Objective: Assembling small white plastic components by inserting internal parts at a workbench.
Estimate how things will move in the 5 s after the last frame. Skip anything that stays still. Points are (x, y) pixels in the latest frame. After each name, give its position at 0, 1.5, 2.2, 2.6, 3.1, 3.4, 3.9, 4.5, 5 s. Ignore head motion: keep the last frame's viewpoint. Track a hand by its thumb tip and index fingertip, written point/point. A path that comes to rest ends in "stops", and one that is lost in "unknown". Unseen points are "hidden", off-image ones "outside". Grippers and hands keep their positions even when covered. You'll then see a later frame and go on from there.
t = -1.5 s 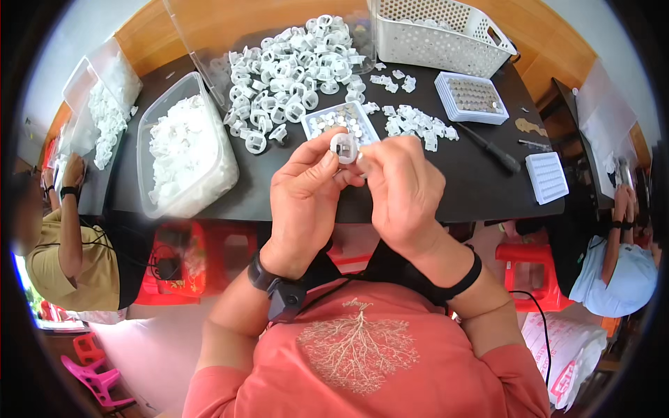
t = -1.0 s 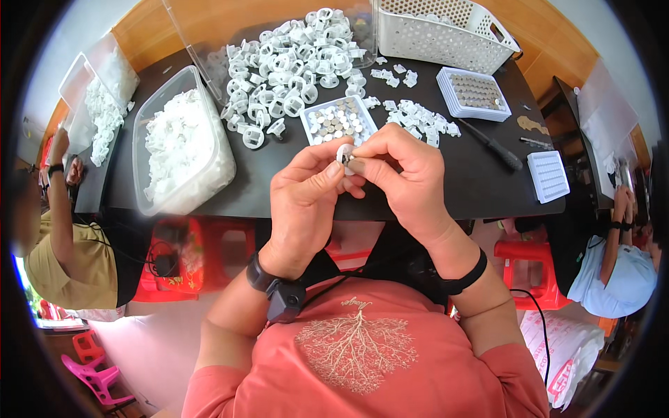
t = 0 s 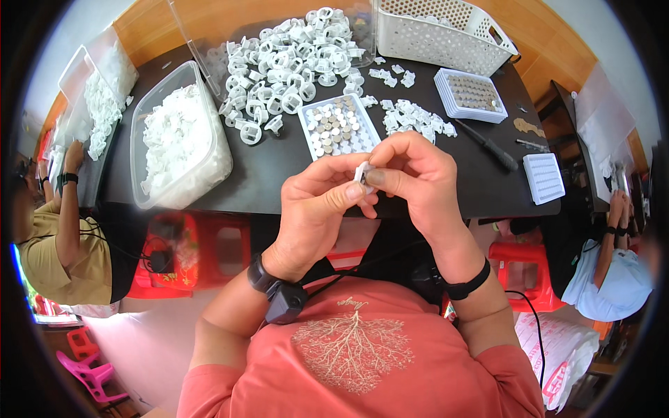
small white plastic cover: hidden hidden hidden hidden hidden (383, 156) (367, 161) (361, 168) (365, 169)
left hand: (353, 180)/(366, 158) (355, 181)/(364, 158) (360, 190)/(362, 165) (362, 190)/(366, 165) (361, 188)/(367, 162) (354, 174)/(367, 152) (342, 172)/(359, 150) (338, 176)/(353, 152) (338, 177)/(351, 151)
right hand: (371, 170)/(379, 166) (440, 134)/(441, 130) (416, 135)/(413, 132) (421, 139)/(417, 137) (422, 138)/(423, 134) (389, 159)/(389, 148) (374, 162)/(374, 156) (369, 167)/(371, 173) (373, 167)/(375, 175)

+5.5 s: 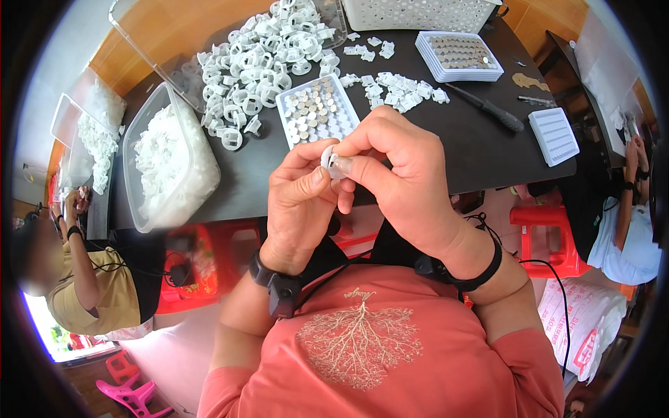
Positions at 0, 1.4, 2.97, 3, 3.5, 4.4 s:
round white plastic housing: (333, 162) (365, 157) outside outside hidden hidden
white perforated plastic basket: (418, 9) (418, 9) (418, 9) (418, 9) outside outside
left hand: (319, 171)/(330, 142) (355, 166)/(366, 141) (315, 174)/(322, 150) (315, 176)/(322, 151) (298, 191)/(325, 167) (288, 185)/(314, 178)
right hand: (349, 158)/(350, 162) (373, 157)/(385, 160) outside outside (459, 5)/outside outside

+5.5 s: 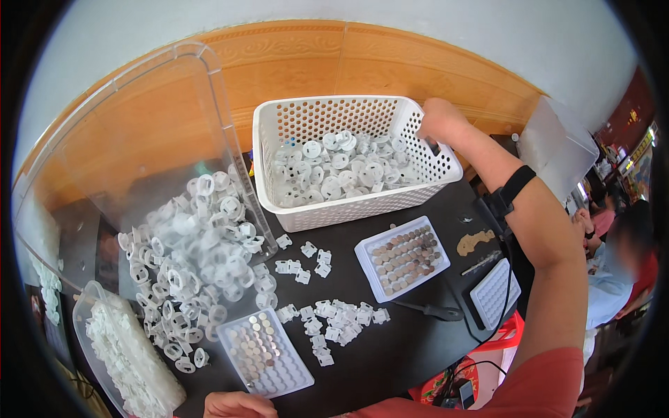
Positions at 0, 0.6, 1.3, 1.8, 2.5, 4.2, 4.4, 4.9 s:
white perforated plastic basket: (350, 163) (355, 160) (361, 163) (358, 167) (358, 184) stops
left hand: outside/(273, 413) outside/(276, 412) outside/(272, 410) outside/(271, 410) (275, 409)/(285, 399) outside/(257, 401) outside/(253, 409) outside/(254, 393)
right hand: (423, 135)/(428, 130) (442, 122)/(442, 116) (443, 128)/(446, 124) (440, 136)/(444, 132) (250, 326)/(241, 320) (287, 367)/(286, 362) (282, 346)/(276, 343) (289, 342)/(280, 339)

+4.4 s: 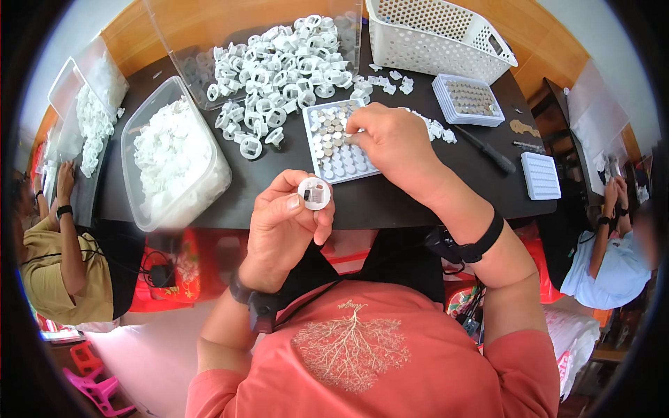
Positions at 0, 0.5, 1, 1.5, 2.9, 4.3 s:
round white plastic housing: (314, 193) (317, 186) (322, 186) (315, 192) (357, 153) (336, 124)
silver button battery: hidden hidden (333, 183) (318, 192) (366, 162) (329, 200)
left hand: (294, 197)/(314, 185) (294, 188)/(320, 169) (309, 198)/(318, 173) (308, 204)/(313, 179) (350, 154)/(350, 142) (316, 122)/(331, 118)
right hand: (361, 133)/(354, 133) (364, 142)/(357, 135) (341, 184)/(344, 182) (329, 193)/(331, 190) (368, 172)/(367, 161) (333, 208)/(336, 197)

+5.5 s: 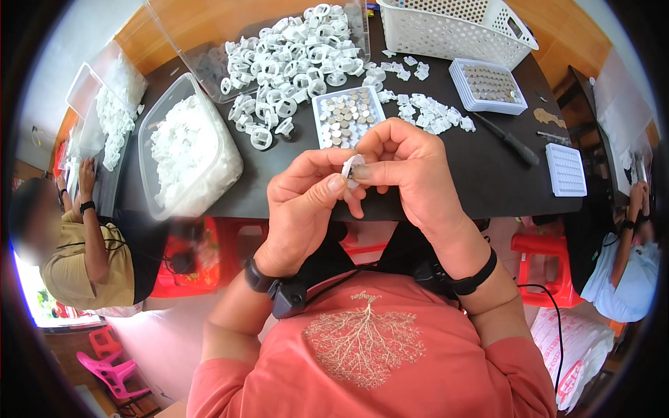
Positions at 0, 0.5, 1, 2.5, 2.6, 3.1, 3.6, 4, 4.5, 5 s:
round white plastic housing: (352, 169) (311, 161) (316, 159) (320, 155) (320, 157) (325, 164) (350, 170) (360, 179) (363, 181) (366, 182)
left hand: (339, 177)/(350, 157) (293, 164)/(307, 145) (301, 163)/(314, 145) (306, 160)/(319, 144) (307, 160)/(318, 145) (314, 165)/(325, 149) (336, 173)/(348, 153) (358, 195)/(360, 158) (367, 198)/(364, 164) (375, 198)/(368, 164)
right hand: (360, 165)/(371, 160) (359, 132)/(358, 131) (366, 132)/(361, 131) (337, 158)/(334, 156) (336, 160)/(335, 157) (336, 164)/(342, 166) (360, 161)/(361, 144) (374, 180)/(376, 169) (383, 186)/(382, 184) (381, 185)/(384, 180)

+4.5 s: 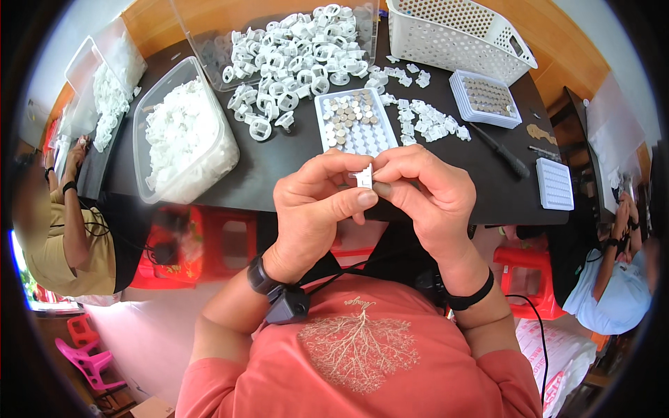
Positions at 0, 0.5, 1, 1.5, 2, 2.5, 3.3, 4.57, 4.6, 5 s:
left hand: (366, 195)/(366, 161) (374, 195)/(370, 161) (374, 200)/(374, 167) (376, 198)/(375, 169) (375, 196)/(377, 160) (375, 198)/(373, 164) (373, 200)/(375, 164) (355, 180)/(362, 153) stops
right hand: (384, 184)/(384, 181) (382, 183)/(386, 177) (381, 187)/(386, 180) (376, 183)/(385, 178) (378, 199)/(382, 183) (370, 199)/(378, 181) (378, 186)/(382, 178) (428, 153)/(425, 145) (443, 142)/(439, 135) (425, 146)/(419, 140)

